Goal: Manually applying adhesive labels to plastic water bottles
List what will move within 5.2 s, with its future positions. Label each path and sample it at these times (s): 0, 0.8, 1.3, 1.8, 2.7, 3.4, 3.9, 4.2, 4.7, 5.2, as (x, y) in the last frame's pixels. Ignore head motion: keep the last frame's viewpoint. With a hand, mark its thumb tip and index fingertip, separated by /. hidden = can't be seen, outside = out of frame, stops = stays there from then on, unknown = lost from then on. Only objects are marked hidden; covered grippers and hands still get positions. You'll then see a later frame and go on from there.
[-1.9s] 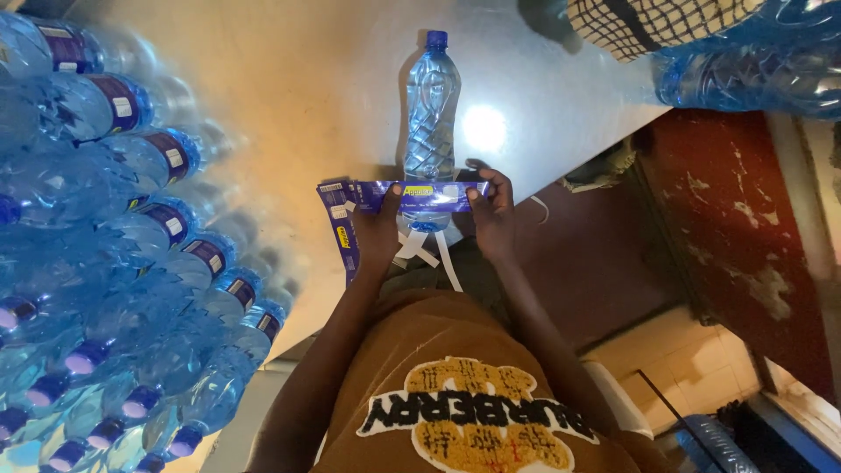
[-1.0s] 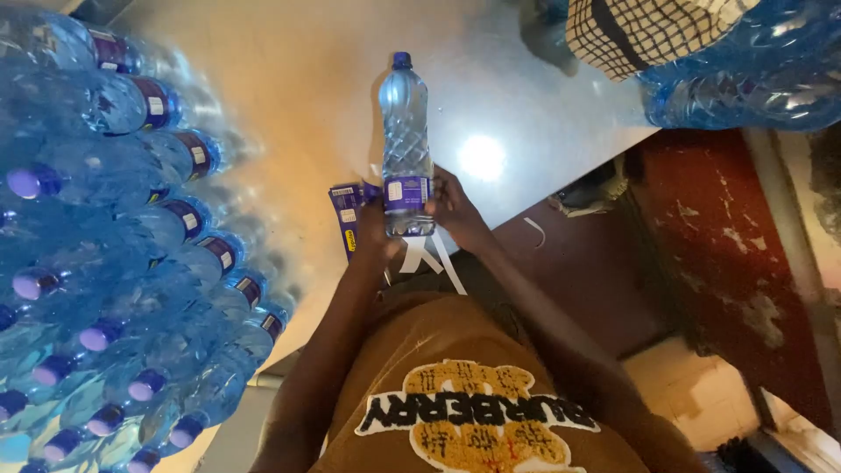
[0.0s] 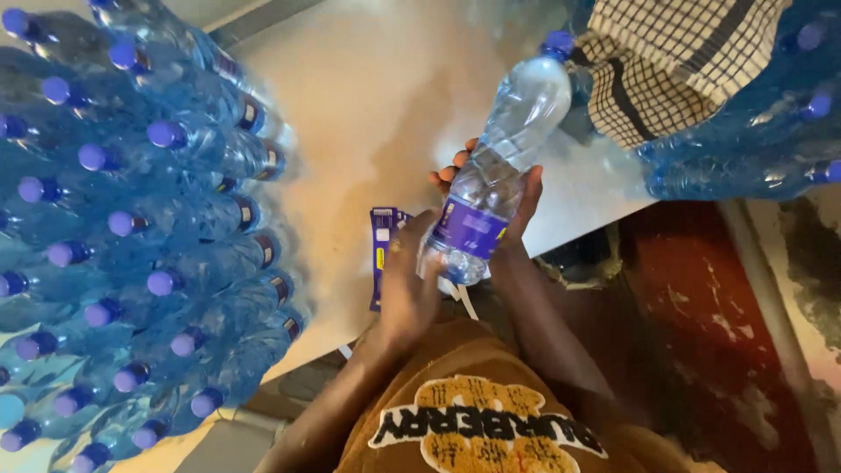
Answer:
clear blue water bottle: (503, 160) (249, 215) (238, 196) stops
clear blue water bottle: hidden hidden hidden hidden hidden hidden hidden hidden (731, 118) (528, 191)
purple bottle label: hidden hidden hidden (371, 247) (411, 219) (399, 188) (471, 258) (788, 288) outside (624, 251)
stack of purple labels: (386, 252) (386, 252) (380, 260) (377, 267) (384, 243) stops
left hand: (438, 243)/(424, 206) (279, 226)/(241, 217) (303, 242)/(277, 232) (358, 205)/(367, 198) (406, 212)/(416, 215) (378, 179)/(377, 174) (460, 217)/(461, 223) (465, 240)/(458, 240) (756, 195)/(743, 139) (566, 195)/(518, 175)
right hand: (538, 166)/(470, 138) (223, 240)/(225, 218) (344, 213)/(349, 199) (388, 212)/(377, 209) (416, 222)/(415, 204) (496, 273)/(499, 251) (502, 254)/(504, 237) (820, 356)/(786, 327) outside (642, 252)/(659, 238)

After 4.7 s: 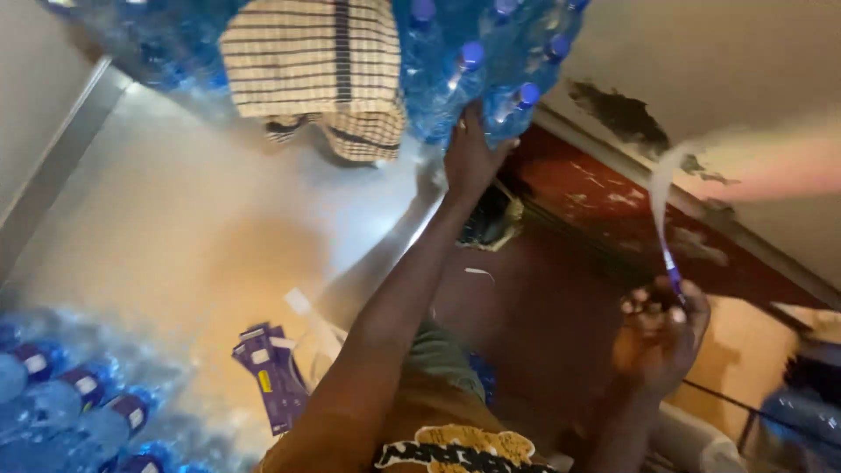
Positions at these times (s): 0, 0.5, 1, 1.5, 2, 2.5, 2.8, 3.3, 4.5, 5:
clear blue water bottle: (453, 95) (353, 248) (328, 264) (325, 260) (331, 262) (315, 270) (321, 268) (282, 258) (115, 460) (115, 460)
purple bottle label: (664, 217) (442, 261) (328, 294) (334, 312) (341, 312) (328, 314) (319, 311) (286, 329) hidden hidden
left hand: (516, 141)/(478, 101) (382, 234)/(341, 236) (307, 298)/(304, 302) (310, 308)/(309, 320) (318, 308)/(320, 316) (313, 317)/(322, 316) (306, 307)/(301, 317) (238, 376)/(211, 350) (268, 394)/(263, 404) (231, 350)/(243, 338)
right hand: (677, 312)/(687, 291) (454, 254)/(463, 230) (363, 281)/(368, 256) (367, 298)/(373, 274) (366, 298)/(373, 278) (324, 297)/(326, 274) (311, 253)/(318, 249) (302, 228)/(247, 248) (269, 337)/(268, 323) (256, 335)/(246, 352)

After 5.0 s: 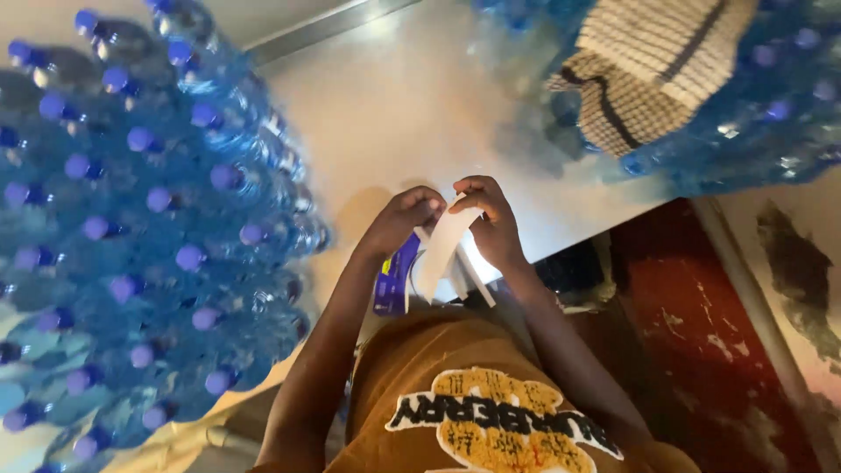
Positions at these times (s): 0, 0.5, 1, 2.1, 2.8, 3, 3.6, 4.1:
clear blue water bottle: hidden hidden outside outside outside outside (495, 177) (520, 168)
purple bottle label: (444, 243) (476, 227) (504, 216) (541, 226) outside (840, 179) (493, 125) (505, 197)
left hand: (436, 205)/(447, 203) (476, 209)/(473, 204) (485, 206)/(494, 210) (506, 192)/(505, 195) (566, 24)/outside outside (521, 138)/(489, 125) (502, 187)/(496, 191)
right hand: (460, 207)/(450, 212) (514, 213)/(506, 204) (503, 216)/(516, 202) (565, 237)/(572, 220) outside outside (537, 149)/(550, 121) (524, 213)/(536, 192)

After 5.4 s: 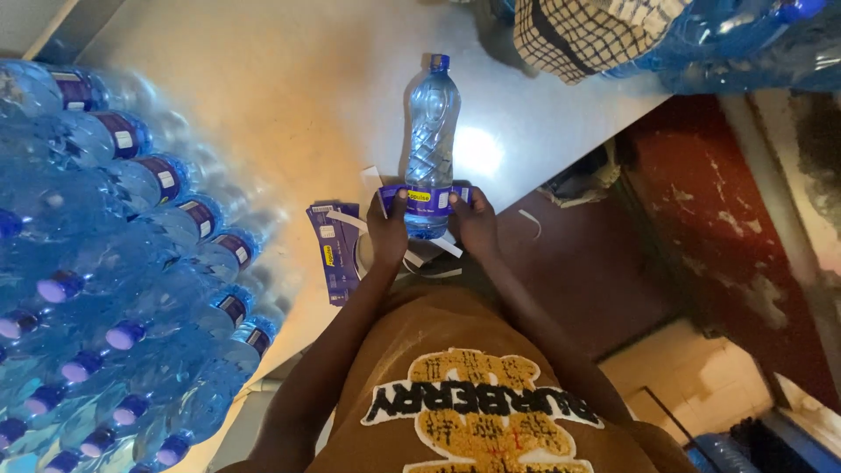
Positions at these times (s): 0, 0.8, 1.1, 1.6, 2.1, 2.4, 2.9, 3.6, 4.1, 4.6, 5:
clear blue water bottle: (431, 145) (380, 190) (399, 192) (326, 217) (228, 306) (197, 399) (199, 358) (200, 366) stops
purple bottle label: (424, 200) (383, 209) (405, 199) (364, 235) (289, 288) hidden hidden hidden hidden hidden hidden
purple bottle label: hidden hidden hidden hidden hidden hidden hidden (340, 256) (357, 237) (333, 269) (339, 253)
stack of purple labels: (336, 250) (336, 250) (336, 250) (336, 250) (336, 250) (336, 250) (336, 250) (339, 271) (358, 253) (334, 233) (334, 233)
left hand: (407, 187)/(406, 191) (373, 197)/(375, 195) (383, 198)/(376, 197) (390, 263)/(327, 225) (319, 299)/(256, 272) (282, 308)/(235, 312) (266, 303)/(242, 315) (308, 227)/(295, 210) (331, 212)/(337, 203) (326, 223)/(340, 214) (314, 234)/(317, 222)
right hand: (450, 193)/(451, 190) (410, 198)/(406, 186) (417, 110)/(393, 124) (379, 123)/(345, 142) (291, 267)/(278, 242) (260, 367)/(208, 331) (263, 281)/(242, 251) (331, 207)/(317, 206) (351, 196)/(356, 192) (333, 231)/(318, 234) (351, 208)/(348, 209)

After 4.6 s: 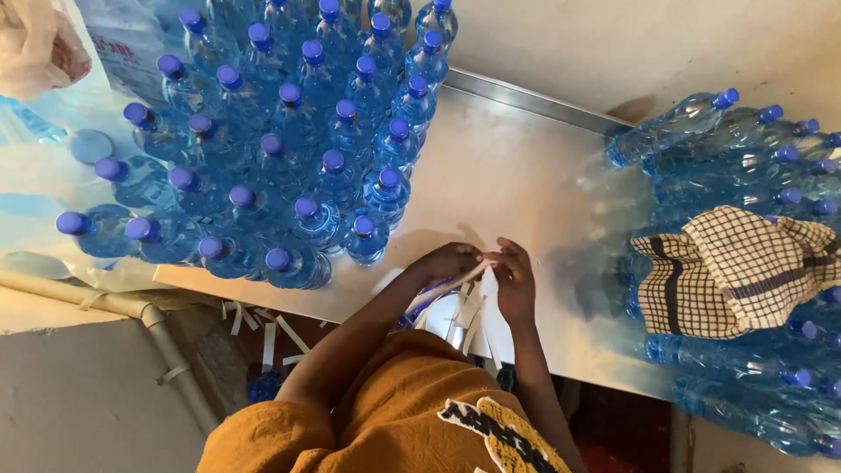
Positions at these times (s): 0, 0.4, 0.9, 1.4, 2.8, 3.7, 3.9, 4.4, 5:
purple bottle label: (451, 282) (475, 277) (514, 267) (501, 246) outside (609, 322) (576, 303) (528, 271) (501, 303)
checkered cloth: (733, 269) (733, 269) (733, 269) (733, 269) (733, 269) (732, 264) (705, 220) (717, 196) (717, 196)
left hand: (483, 255)/(484, 262) (493, 251)/(495, 248) (506, 261)/(510, 262) (486, 200)/(488, 204) (551, 325)/(546, 316) (603, 282)/(595, 272) (558, 284)/(545, 274) (517, 306)/(514, 275) (494, 291)/(481, 275)
right hand: (495, 262)/(487, 253) (513, 262)/(508, 262) (508, 264)/(521, 256) (540, 346)/(549, 334) outside (653, 382)/(673, 377) (616, 348)/(625, 340) (547, 294)/(559, 285) (527, 326)/(526, 326)

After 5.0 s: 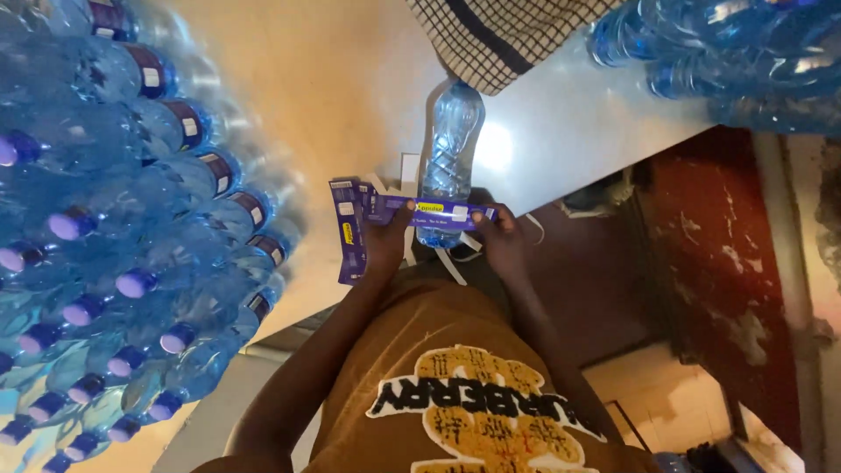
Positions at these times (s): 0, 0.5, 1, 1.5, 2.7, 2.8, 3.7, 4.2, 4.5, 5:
clear blue water bottle: (448, 160) (452, 156) (444, 153) (422, 149) (383, 163) (348, 143) (131, 13) hidden hidden hidden
purple bottle label: (432, 213) (440, 216) (435, 205) (418, 201) (378, 242) (349, 231) hidden hidden hidden hidden
stack of purple labels: (350, 229) (350, 229) (350, 229) (350, 229) (350, 229) (350, 229) (345, 220) (360, 227) (355, 227) (412, 165)
white backing paper strips: (444, 256) (444, 256) (444, 256) (444, 256) (444, 256) (444, 256) (444, 256) (413, 265) (442, 257) hidden
left hand: (415, 209)/(394, 196) (419, 204)/(407, 211) (415, 194)/(413, 201) (403, 187)/(412, 191) (323, 218)/(374, 194) (285, 208)/(350, 184) (356, 221)/(327, 208) (362, 227)/(331, 204) (371, 239)/(337, 216) (427, 170)/(394, 152)
right hand: (473, 216)/(475, 213) (483, 212)/(480, 214) (465, 200)/(462, 196) (436, 213)/(438, 177) (401, 144)/(348, 131) (324, 174)/(316, 124) (148, 41)/outside (407, 253)/(412, 221) (475, 270)/(482, 256) (437, 219)/(437, 205)

